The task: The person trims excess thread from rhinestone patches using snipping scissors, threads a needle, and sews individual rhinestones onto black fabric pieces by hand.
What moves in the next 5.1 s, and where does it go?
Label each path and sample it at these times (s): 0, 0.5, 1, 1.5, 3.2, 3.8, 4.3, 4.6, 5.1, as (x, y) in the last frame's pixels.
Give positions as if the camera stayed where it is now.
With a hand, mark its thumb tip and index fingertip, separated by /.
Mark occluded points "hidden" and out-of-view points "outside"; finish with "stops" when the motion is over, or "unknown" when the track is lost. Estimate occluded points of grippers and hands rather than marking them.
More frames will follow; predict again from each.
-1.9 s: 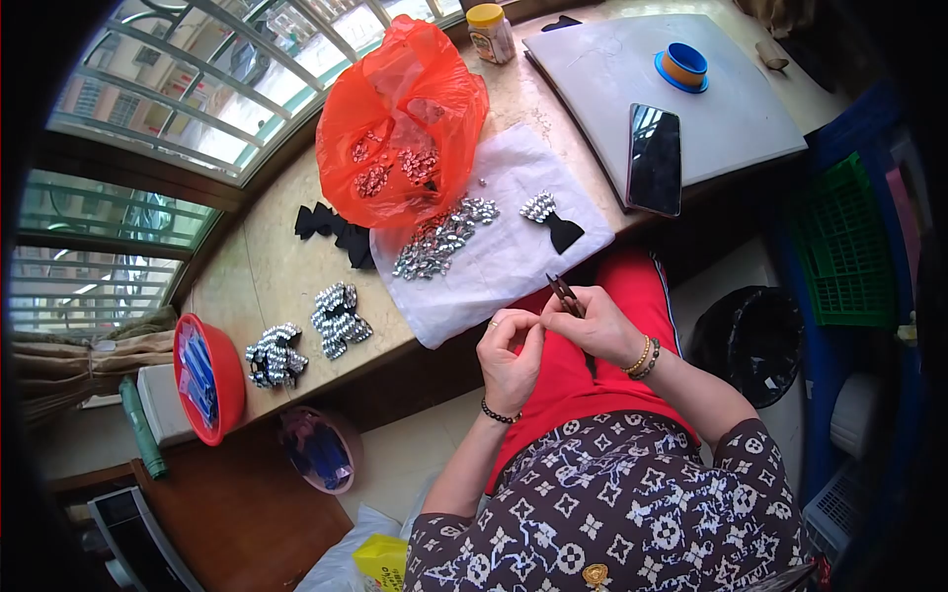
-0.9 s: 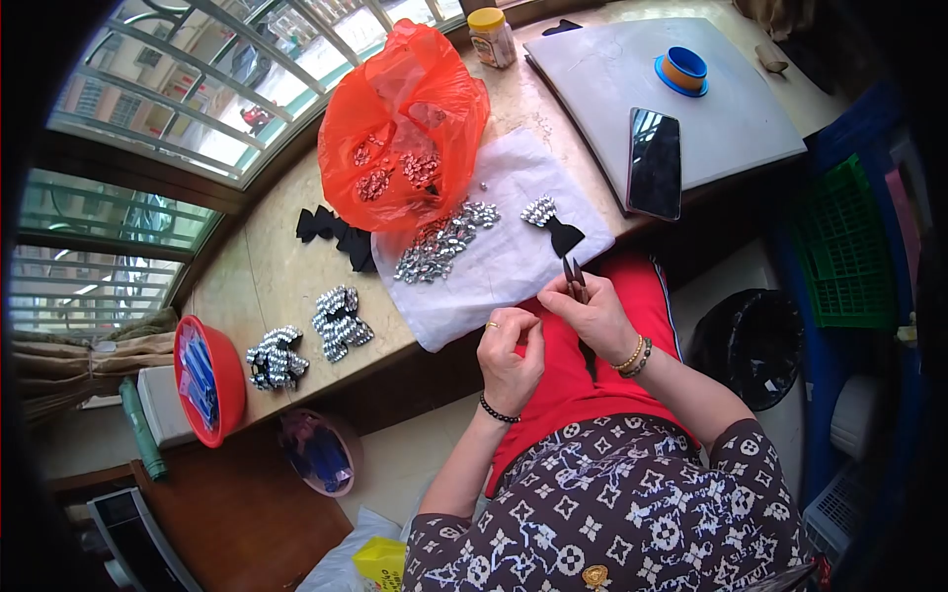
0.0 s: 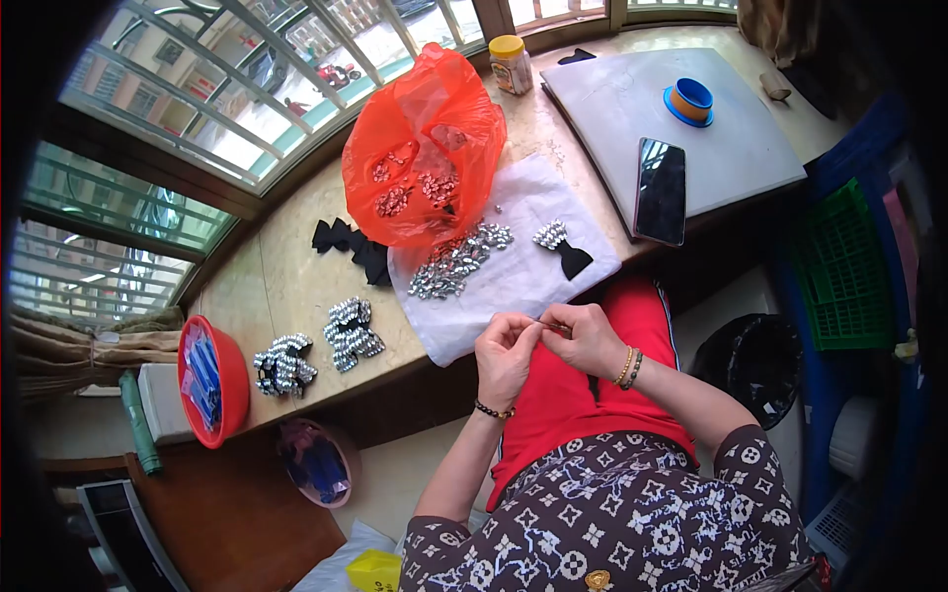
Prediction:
small thread snips: (501, 237) (410, 151) (334, 47) outside hidden (892, 384) (849, 435) (831, 440) (808, 428)
black thread spool: (447, 210) (436, 199) (427, 189) (443, 174) hidden (445, 192) stops
left hand: (535, 331)/(533, 326) (333, 231)/(329, 231) (322, 244)/(319, 246) (329, 262)/(327, 265) unknown
right hand: (547, 335)/(547, 331) (439, 132)/(428, 125) (367, 19)/(344, 17) outside unknown

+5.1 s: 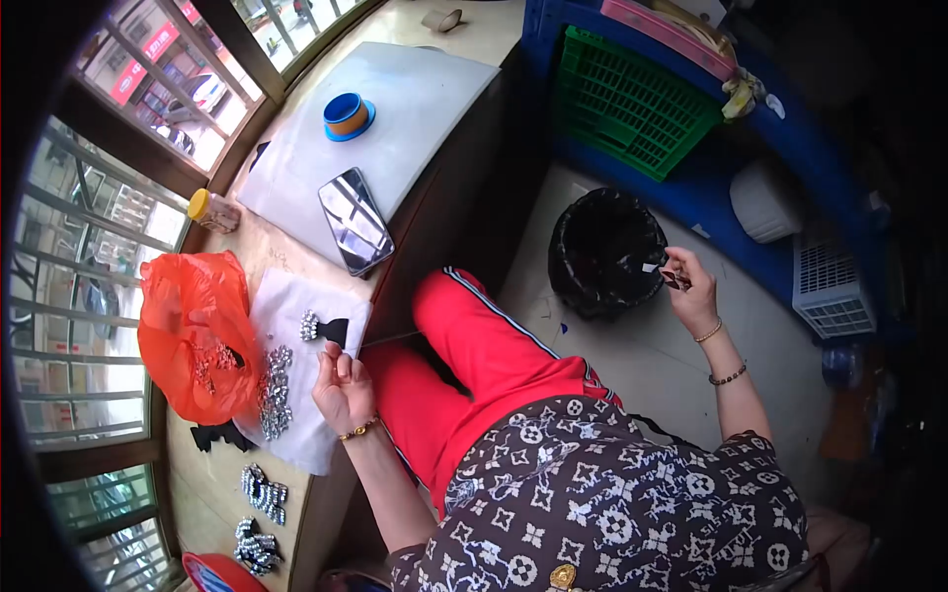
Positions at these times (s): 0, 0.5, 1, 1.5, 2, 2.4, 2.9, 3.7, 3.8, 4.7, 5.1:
small thread snips: (670, 277) (669, 278) (620, 292) hidden hidden hidden (275, 309) (293, 409) (296, 409) (318, 406) (329, 380)
thin sewing needle: hidden hidden hidden (309, 371) (288, 394) (287, 408) hidden hidden hidden hidden hidden
left hand: (325, 353)/(327, 348) (296, 361)/(298, 358) (301, 374)/(302, 369) (288, 412)/(289, 407) (290, 411)/(293, 408) (294, 413)/(297, 411) (296, 421)/(299, 418) (286, 415)/(285, 407) (289, 416)/(288, 407) (302, 416)/(301, 404) (306, 423)/(299, 410)
right hand: (672, 277)/(672, 254) (654, 274)/(652, 250) (621, 299)/(617, 283) (313, 367)/(341, 371) (286, 388)/(320, 382) (285, 399)/(311, 390) (277, 323)/(282, 306) (294, 422)/(283, 414) (300, 427)/(291, 419) (308, 412)/(303, 408) (331, 405)/(333, 407)

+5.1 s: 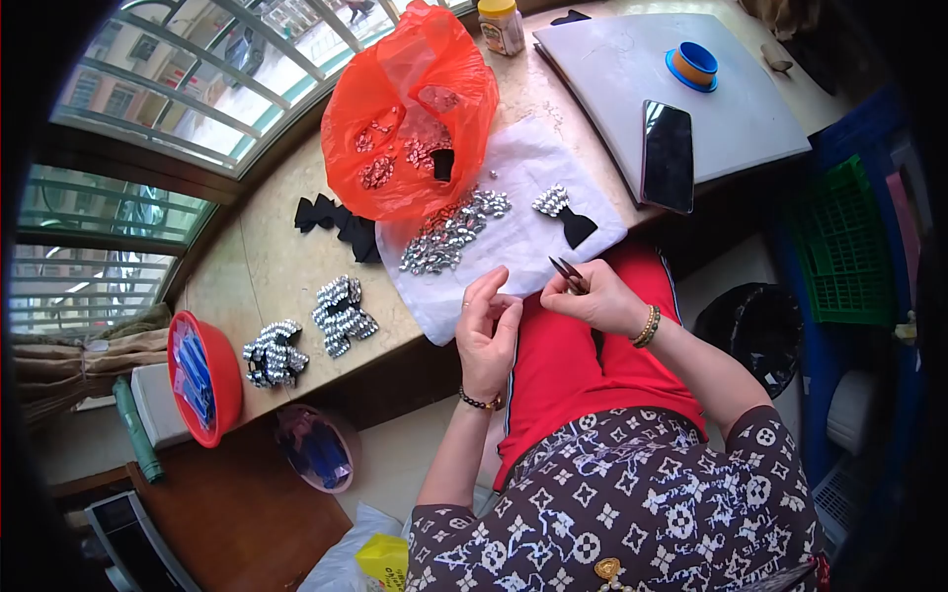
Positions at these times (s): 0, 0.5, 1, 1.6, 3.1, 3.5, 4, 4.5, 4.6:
small thread snips: (570, 275) (574, 295) (576, 297) (600, 300) (765, 264) (625, 309) (598, 293) (608, 316) (598, 319)
left hand: (512, 299)/(510, 279) (539, 320)/(551, 323) (545, 325)/(550, 332) (461, 328)/(463, 319) (416, 343)/(416, 336) (539, 322)/(543, 321) (568, 334)/(568, 336) stops
right hand: (551, 300)/(551, 303) (560, 322)/(561, 328) (564, 325)/(565, 330) (586, 319)/(587, 328) (770, 248)/(764, 248) (604, 330)/(607, 331) (576, 320)/(575, 325) (597, 326)/(594, 323) (598, 322)/(593, 319)

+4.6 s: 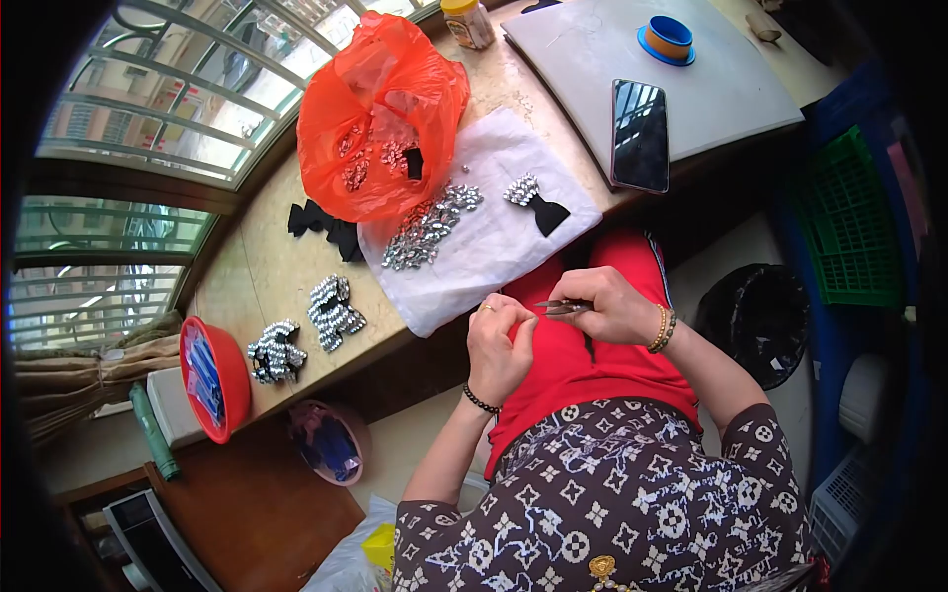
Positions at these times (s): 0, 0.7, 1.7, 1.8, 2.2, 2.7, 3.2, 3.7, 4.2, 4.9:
small thread snips: (564, 306) (584, 299) (589, 313) (599, 318) (710, 368) (801, 440) (619, 307) (662, 255) (825, 280) (787, 304)
thin sewing needle: hidden hidden hidden (473, 289) (417, 334) (257, 465) hidden hidden hidden hidden
left hand: (530, 322)/(530, 324) (535, 324)/(534, 325) (511, 310)/(511, 311) (485, 301)/(488, 300) (375, 366)/(371, 372) (293, 494)/(301, 509) (524, 332)/(527, 336) (545, 354)/(548, 355) (495, 364)/(499, 363) (509, 366)/(511, 364)
right hand: (564, 310)/(558, 306) (574, 306)/(576, 308) (572, 321)/(575, 329) (583, 332)/(586, 342) (673, 388)/(675, 392) (729, 469)/(729, 478) (599, 319)/(591, 305) (645, 268)/(638, 280) (849, 248)/(847, 246) (805, 286)/(800, 291)

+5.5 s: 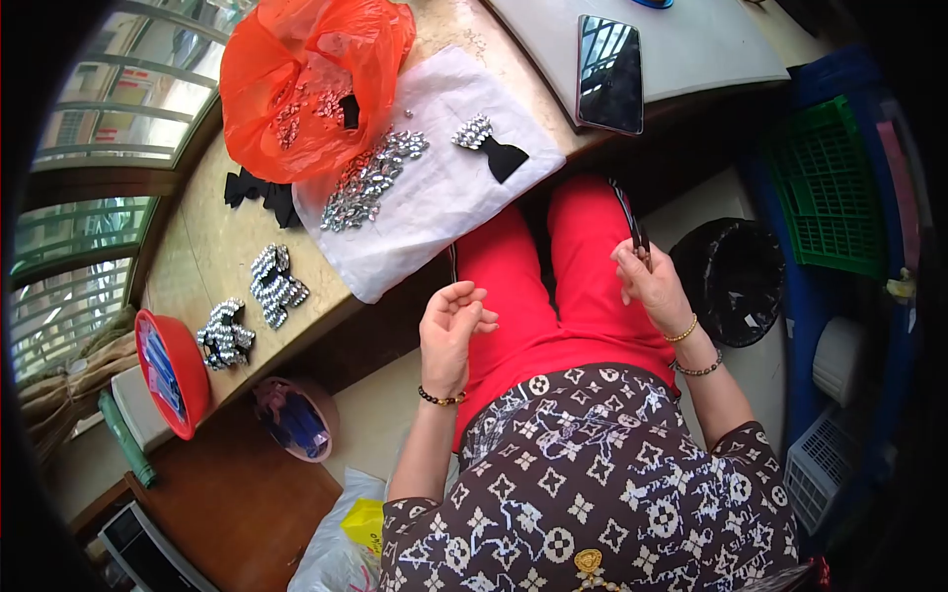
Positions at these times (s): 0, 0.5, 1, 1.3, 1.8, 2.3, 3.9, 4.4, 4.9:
small thread snips: (638, 240) (712, 214) (766, 257) (748, 264) (719, 274) (554, 280) (524, 309) (553, 281) (738, 211)
left hand: (493, 316)/(488, 285) (514, 323)/(522, 326) (463, 333)/(466, 337) (450, 337)/(453, 345) (449, 320)/(457, 321) (501, 331)/(489, 310) (506, 316)/(511, 315) (489, 309)/(496, 308) (321, 319)/(323, 313)
right hand: (620, 256)/(615, 261) (696, 204)/(686, 211) (771, 230)/(770, 231) unknown

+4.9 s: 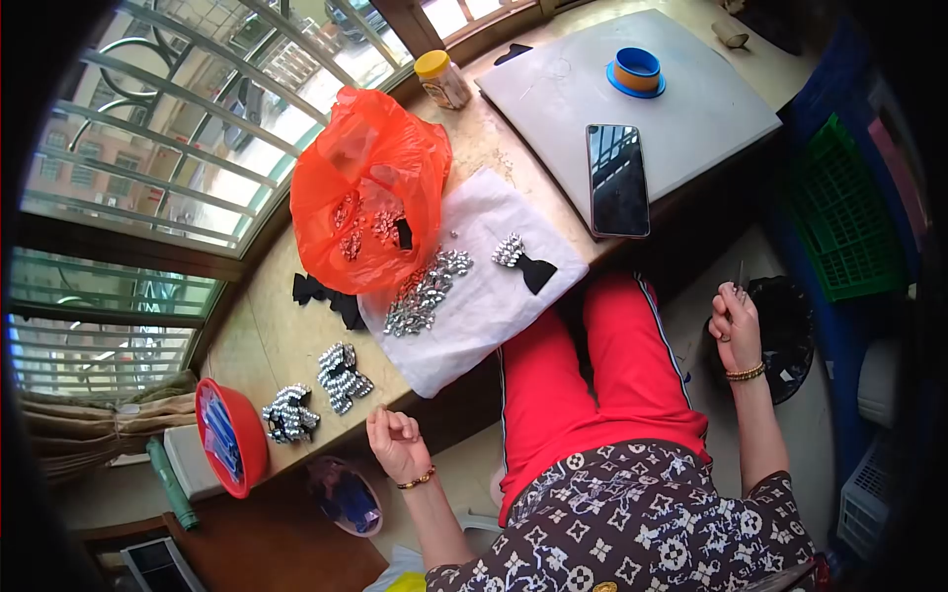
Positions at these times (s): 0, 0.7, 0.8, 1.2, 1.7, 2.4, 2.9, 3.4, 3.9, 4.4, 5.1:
small thread snips: (739, 284) (821, 324) (813, 316) (685, 293) (606, 346) (593, 374) (585, 383) (584, 384) (584, 384) (599, 363) (619, 338)
black bow half covered in rhinestones: (523, 262) (523, 262) (523, 262) (527, 253) (538, 358) (551, 389) (544, 395) (542, 394) (545, 396) (553, 405) (554, 414)
left hand: (386, 409)/(388, 404) (526, 284)/(539, 260) (526, 274)/(538, 256) (521, 251)/(530, 243) (536, 353)/(543, 347) (553, 390)/(556, 372) (551, 391)/(554, 379) (549, 389)/(552, 380) (553, 395)/(552, 384) (557, 401)/(561, 393) (571, 410)/(575, 392)
right hand: (724, 288)/(719, 291) (814, 311)/(808, 309) (807, 310)/(801, 308) (670, 300)/(667, 304) (591, 353)/(583, 351) (584, 379)/(575, 376) (578, 389)/(567, 388) (576, 389)/(564, 387) (578, 391)/(570, 388) (586, 375)/(585, 378) (611, 330)/(603, 337)

